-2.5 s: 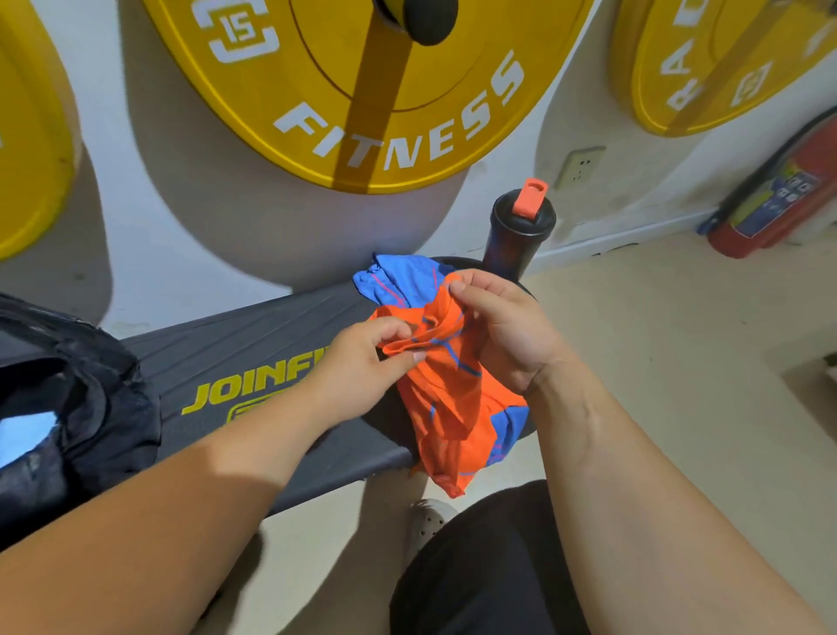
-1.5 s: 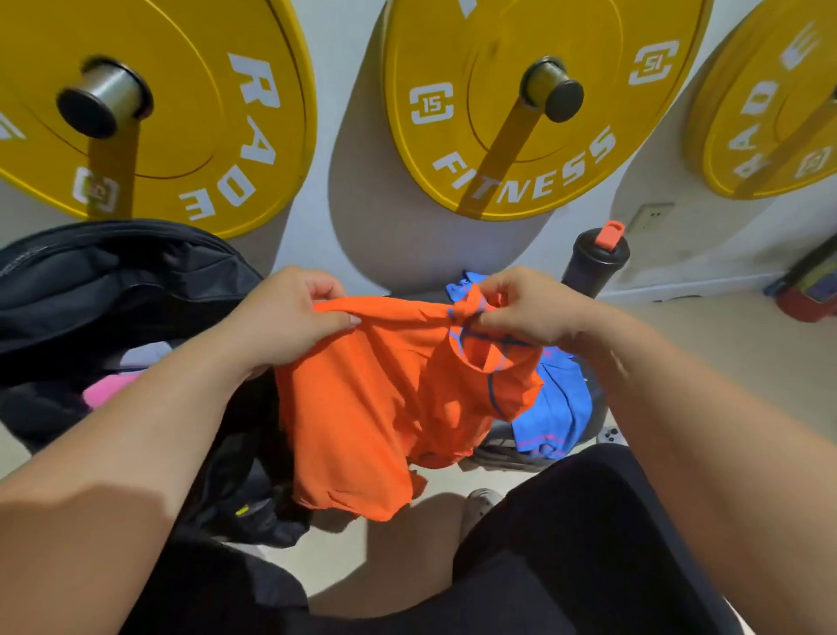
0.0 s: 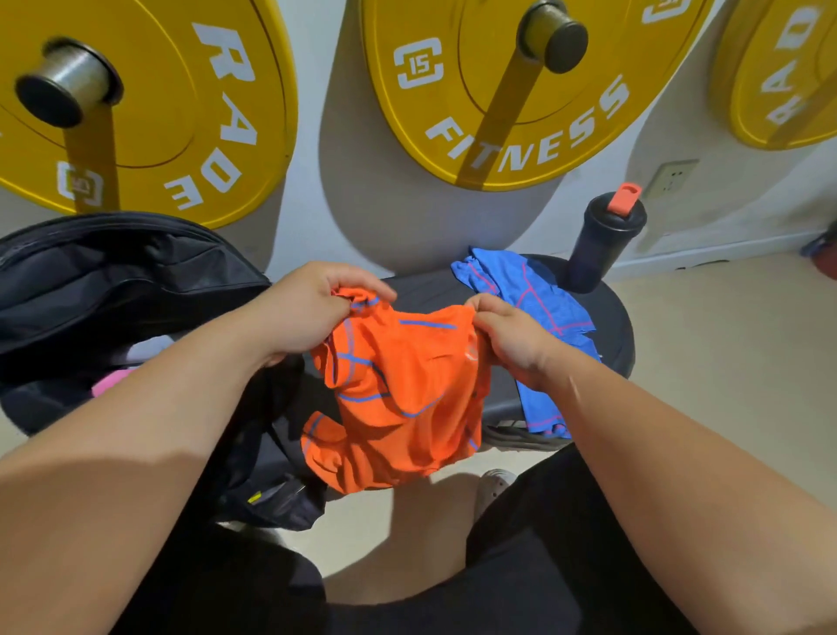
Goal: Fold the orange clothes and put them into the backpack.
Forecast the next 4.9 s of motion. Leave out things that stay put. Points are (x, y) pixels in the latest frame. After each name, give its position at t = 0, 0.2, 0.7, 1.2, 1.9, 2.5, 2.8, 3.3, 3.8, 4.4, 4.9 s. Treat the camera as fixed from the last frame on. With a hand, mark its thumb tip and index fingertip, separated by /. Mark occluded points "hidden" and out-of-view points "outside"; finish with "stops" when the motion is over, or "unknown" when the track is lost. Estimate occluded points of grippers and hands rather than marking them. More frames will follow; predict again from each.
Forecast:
orange T-shirt with blue seams: (403, 393) (418, 397) (409, 379) (409, 379) (404, 366) (422, 366) (421, 387) (424, 412) (433, 364) (426, 352) (437, 357)
left hand: (349, 312)/(391, 302) (341, 322)/(364, 331) (330, 276)/(341, 251) (295, 276)/(305, 273) (311, 279)/(305, 291) (283, 318)/(294, 321) (316, 302)/(288, 337) (283, 336)/(288, 356) (347, 276)/(340, 285) (347, 272)/(340, 275) (465, 316)/(447, 284)
right hand: (474, 327)/(467, 323) (467, 313)/(453, 316) (517, 367)/(514, 371) (546, 351)/(542, 351) (570, 346)/(551, 335) (537, 272)/(534, 290) (538, 286)/(566, 312) (563, 320)/(566, 332) (513, 267)/(523, 273) (476, 257)/(487, 253) (505, 267)/(529, 271)

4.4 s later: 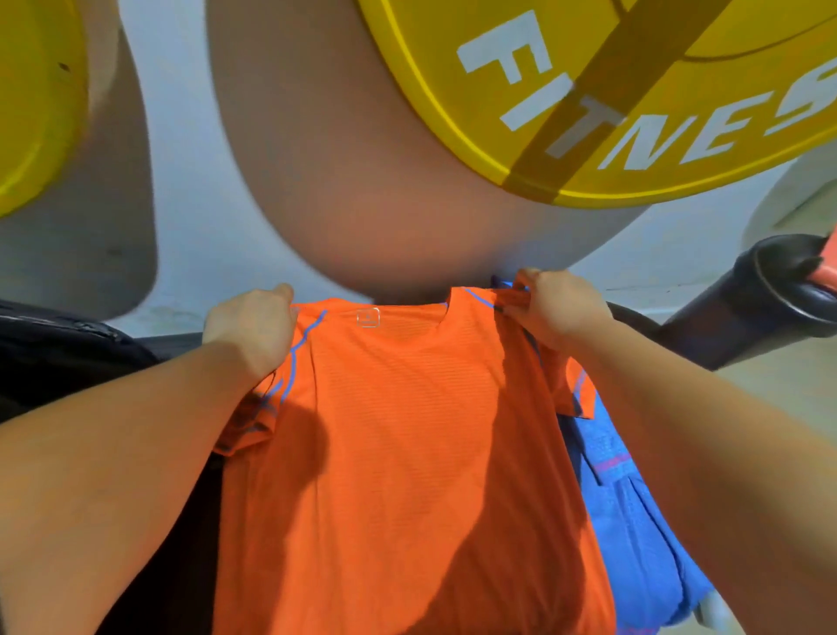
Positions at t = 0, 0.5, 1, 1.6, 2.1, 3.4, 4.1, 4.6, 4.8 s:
orange T-shirt with blue seams: (408, 458) (426, 481) (440, 481) (436, 477) (438, 477) (391, 484) (383, 491) (389, 492) (391, 489)
left hand: (290, 304)/(278, 308) (483, 420)/(455, 350) (492, 432)/(455, 352) (489, 430)/(456, 354) (488, 431)/(456, 353) (284, 434)/(256, 374) (231, 361)/(226, 378) (225, 411)/(220, 383) (238, 413)/(228, 402)
right hand: (507, 302)/(524, 294) (558, 331)/(591, 336) (580, 325)/(590, 333) (564, 385)/(591, 298) (588, 368)/(573, 348) (425, 411)/(455, 344) (361, 447)/(372, 372) (314, 472)/(304, 397) (315, 480)/(305, 411)

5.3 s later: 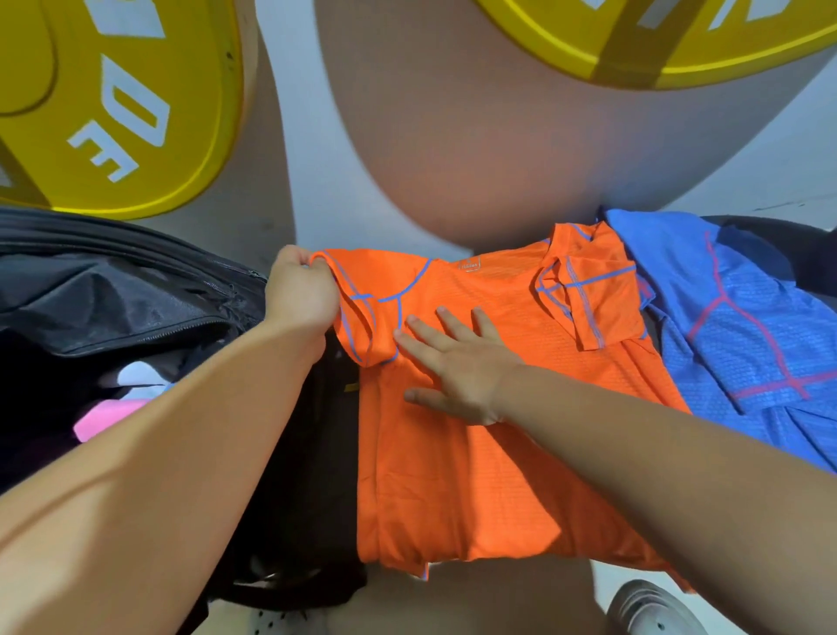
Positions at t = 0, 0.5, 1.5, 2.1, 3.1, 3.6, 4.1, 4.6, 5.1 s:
orange T-shirt with blue seams: (494, 412) (511, 411) (508, 411) (505, 380) (508, 446) (504, 446) (504, 457) (507, 435) (506, 411)
left hand: (317, 265)/(323, 269) (441, 265)/(440, 276) (424, 278)/(389, 279) (391, 233)/(379, 237) (401, 462)/(397, 399) (421, 421)/(420, 406) (413, 418)/(409, 423) (418, 362)/(404, 330) (388, 303)/(380, 293)
right hand: (406, 392)/(397, 327) (486, 321)/(499, 282) (580, 255)/(604, 235) (584, 206)/(603, 204) (621, 417)/(606, 398) (613, 410)/(598, 392) (608, 410)/(617, 411) (571, 337)/(574, 304) (581, 267)/(588, 252)

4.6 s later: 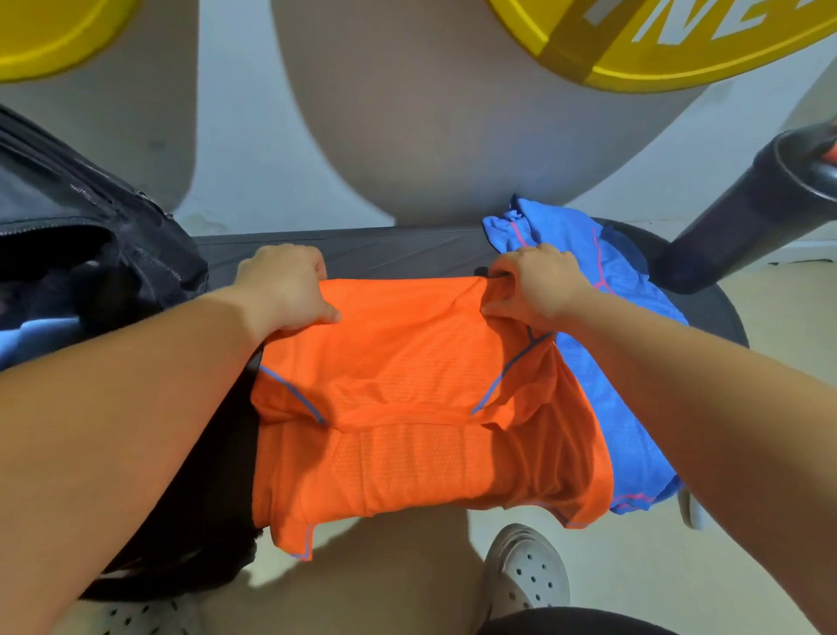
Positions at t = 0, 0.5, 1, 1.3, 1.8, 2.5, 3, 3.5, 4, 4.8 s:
orange T-shirt with blue seams: (421, 395) (422, 373) (420, 362) (422, 393) (418, 408) (417, 404) (416, 405) (419, 404) (433, 404) (520, 400)
left hand: (338, 321)/(323, 286) (308, 256)/(301, 242) (302, 264)/(305, 259) (286, 387)/(295, 380) (290, 483)/(288, 480) (365, 401)/(331, 340) (350, 394)/(321, 334) (331, 416)/(296, 354) (308, 417)/(296, 338) (501, 389)/(528, 288)
right hand: (485, 307)/(489, 278) (499, 244)/(506, 231) (526, 236)/(518, 229) (567, 352)/(552, 342) (560, 455)/(550, 436) (427, 391)/(459, 329) (456, 359)/(485, 299) (375, 410)/(413, 341) (374, 409)/(411, 341) (553, 381)/(547, 330)

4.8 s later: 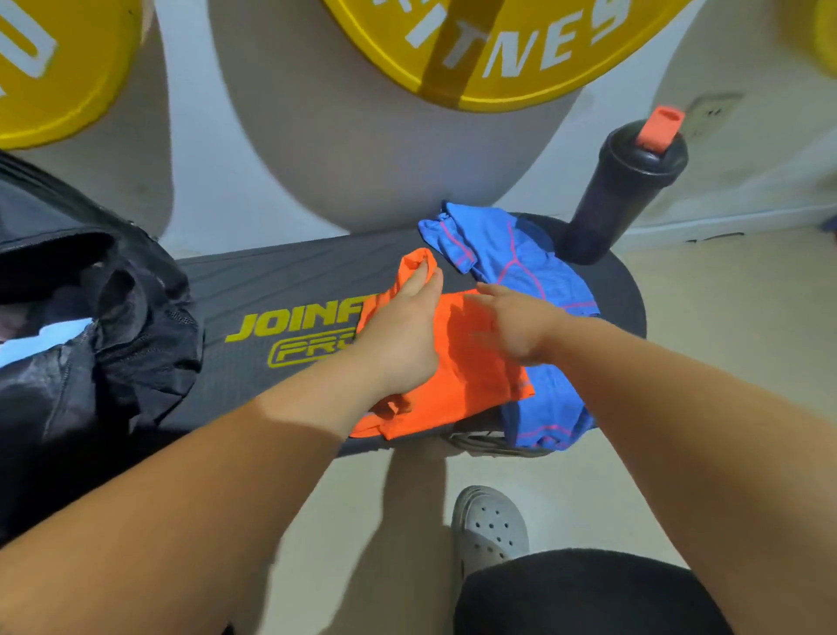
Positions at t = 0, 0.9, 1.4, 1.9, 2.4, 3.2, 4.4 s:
orange T-shirt with blue seams: (445, 354) (439, 357) (446, 349) (449, 349) (450, 350) (446, 359) (407, 322)
left hand: (421, 341)/(434, 262) (450, 369)/(410, 315) (476, 376)/(409, 312) (457, 378)/(428, 329) (470, 387)/(427, 331) (442, 355)/(416, 310) (374, 292)/(366, 279)
right hand: (471, 337)/(468, 300) (452, 362)/(441, 311) (468, 357)/(484, 329) (522, 367)/(511, 362) (511, 358)/(506, 353) (451, 334)/(450, 302) (435, 283)/(431, 268)

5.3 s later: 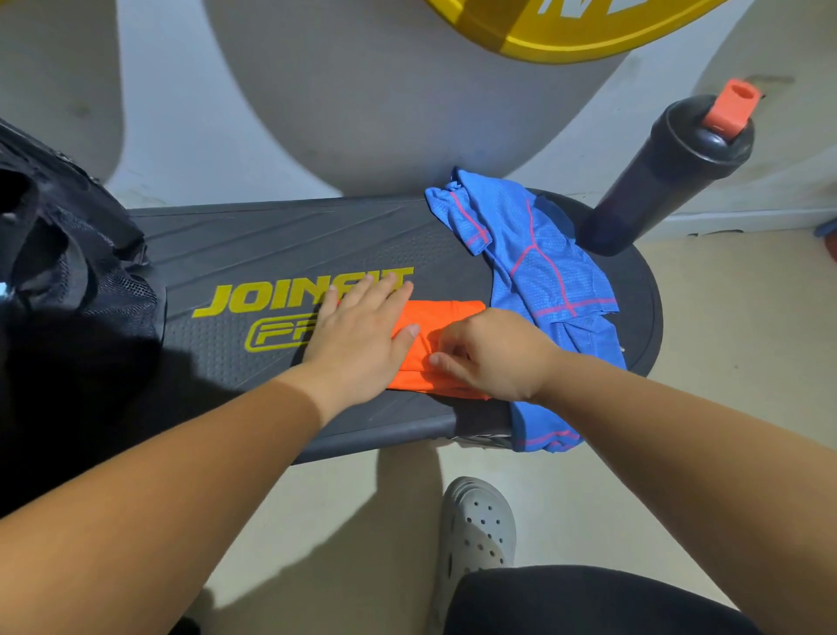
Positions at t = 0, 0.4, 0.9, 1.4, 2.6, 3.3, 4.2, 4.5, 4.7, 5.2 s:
orange T-shirt with blue seams: (421, 346) (408, 351) (403, 355) (404, 354) (225, 392) outside outside outside outside outside
black backpack: (68, 308) (68, 308) (68, 308) (68, 308) (68, 308) (68, 308) outside outside outside outside
left hand: (412, 325)/(405, 286) (408, 351)/(395, 292) (396, 358)/(389, 304) (389, 353)/(362, 317) (159, 349)/(187, 345) outside outside outside outside outside
right hand: (432, 354)/(452, 361) (415, 337)/(432, 294) (410, 338)/(430, 296) (421, 347)/(449, 297) (266, 344)/(294, 321) unknown

